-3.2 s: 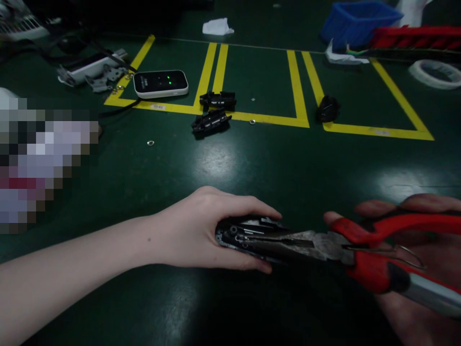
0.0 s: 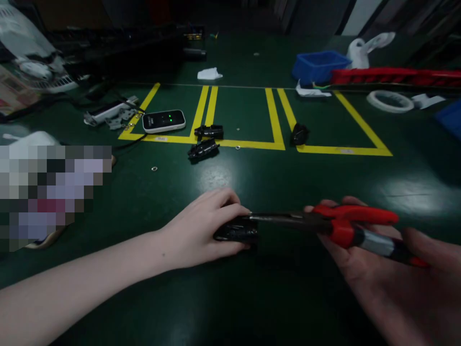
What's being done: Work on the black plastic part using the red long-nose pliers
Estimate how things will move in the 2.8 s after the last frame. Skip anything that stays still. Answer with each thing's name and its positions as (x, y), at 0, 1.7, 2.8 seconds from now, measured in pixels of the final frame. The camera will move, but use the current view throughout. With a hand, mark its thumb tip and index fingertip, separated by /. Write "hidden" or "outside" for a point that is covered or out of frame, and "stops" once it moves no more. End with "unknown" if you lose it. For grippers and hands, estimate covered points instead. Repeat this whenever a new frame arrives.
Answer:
black plastic part: (236, 231) (326, 149) (326, 149)
black plastic part: (204, 151) (208, 146) (215, 196)
left hand: (245, 243)/(252, 222) (218, 146)/(211, 129) (213, 199)/(219, 196)

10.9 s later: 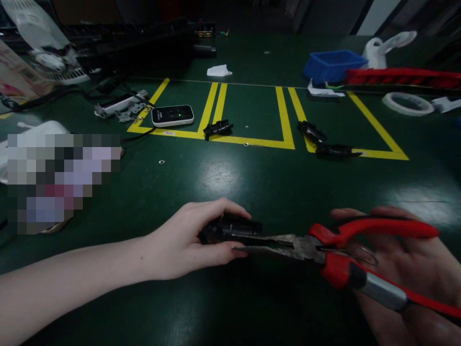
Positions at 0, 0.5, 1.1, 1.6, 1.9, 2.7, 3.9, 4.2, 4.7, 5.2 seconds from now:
red long-nose pliers: (326, 253) (317, 247) (315, 247) (313, 246) (312, 246) (303, 242) (309, 236) (311, 235) (316, 230) (314, 232)
black plastic part: (230, 232) (227, 240) (231, 237) (233, 238) (237, 244) (234, 245) (232, 241) (233, 241) (224, 224) (229, 214)
left hand: (244, 252)/(253, 224) (251, 274)/(252, 233) (251, 269)/(257, 229) (252, 265)/(257, 236) (254, 277)/(257, 240) (253, 272)/(256, 243) (252, 270)/(259, 236) (251, 267)/(258, 237) (243, 244)/(257, 200) (239, 237)/(246, 200)
right hand: (398, 288)/(372, 210) (376, 267)/(356, 210) unknown

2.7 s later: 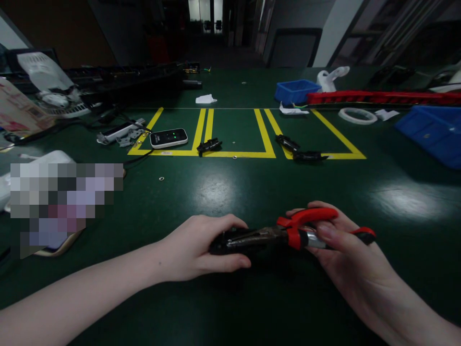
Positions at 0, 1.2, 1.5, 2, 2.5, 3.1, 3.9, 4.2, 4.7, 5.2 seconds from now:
red long-nose pliers: (290, 234) (292, 226) (294, 225) (297, 220) (295, 222) (293, 221) (303, 208) (322, 216) (314, 234) (305, 234)
black plastic part: (232, 243) (230, 239) (231, 239) (222, 224) (225, 215) (230, 220) (237, 234) (231, 235) (227, 236) (228, 240)
left hand: (251, 262)/(251, 240) (250, 260)/(253, 233) (248, 258)/(252, 233) (240, 239)/(247, 200) (236, 233)/(238, 202) (237, 258)/(247, 196) (230, 277)/(254, 204) (231, 284)/(245, 211) (236, 284)/(247, 200) (237, 292)/(250, 215)
right hand: (313, 219)/(307, 204) (320, 212)/(310, 202) (321, 210)/(308, 202) (324, 207)/(312, 202) (323, 208)/(305, 200) (321, 210)/(310, 198) (330, 202)/(330, 191) (361, 208)/(348, 185) (356, 226)/(342, 192) (338, 227)/(347, 199)

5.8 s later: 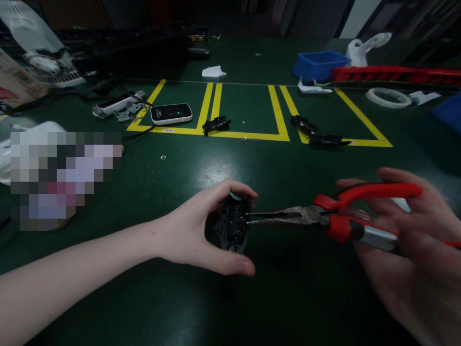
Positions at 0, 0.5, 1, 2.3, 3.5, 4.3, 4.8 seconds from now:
red long-nose pliers: (329, 217) (327, 226) (315, 185) (273, 200) (279, 194) (275, 196) (276, 202)
black plastic part: (232, 225) (233, 226) (220, 202) (215, 198) (221, 194) (222, 197) (221, 200)
left hand: (252, 270)/(259, 200) (252, 275)/(263, 203) (246, 232)/(244, 170) (235, 212)/(245, 170) (236, 212)/(246, 179) (238, 217)/(249, 183) (246, 224)/(245, 189)
right hand: (383, 208)/(379, 174) (375, 217)/(376, 189) (332, 195)/(377, 152) (276, 212)/(273, 184) (277, 209)/(278, 185) (275, 212)/(272, 187) (283, 212)/(275, 195)

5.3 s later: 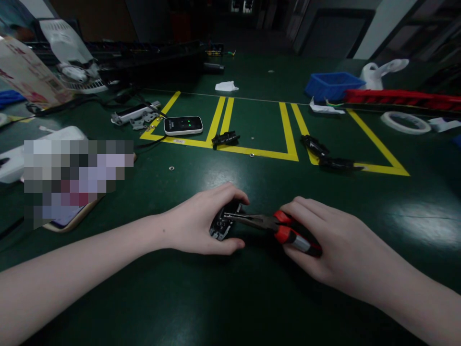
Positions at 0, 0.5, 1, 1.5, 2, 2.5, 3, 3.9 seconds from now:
red long-nose pliers: (279, 225) (282, 225) (277, 226) (283, 228) (277, 229) (283, 228) (293, 224) (297, 230)
left hand: (243, 245)/(250, 206) (239, 243)/(250, 211) (235, 239)/(249, 213) (235, 242)/(249, 212) (236, 242)/(251, 212) (235, 238)/(248, 210) (232, 227)/(261, 189) (241, 239)/(260, 202)
right hand: (289, 239)/(280, 222) (291, 241)/(281, 225) (285, 240)/(275, 225) (292, 243)/(281, 227) (287, 244)/(277, 231) (294, 243)/(282, 225) (302, 237)/(291, 220) (308, 238)/(295, 222)

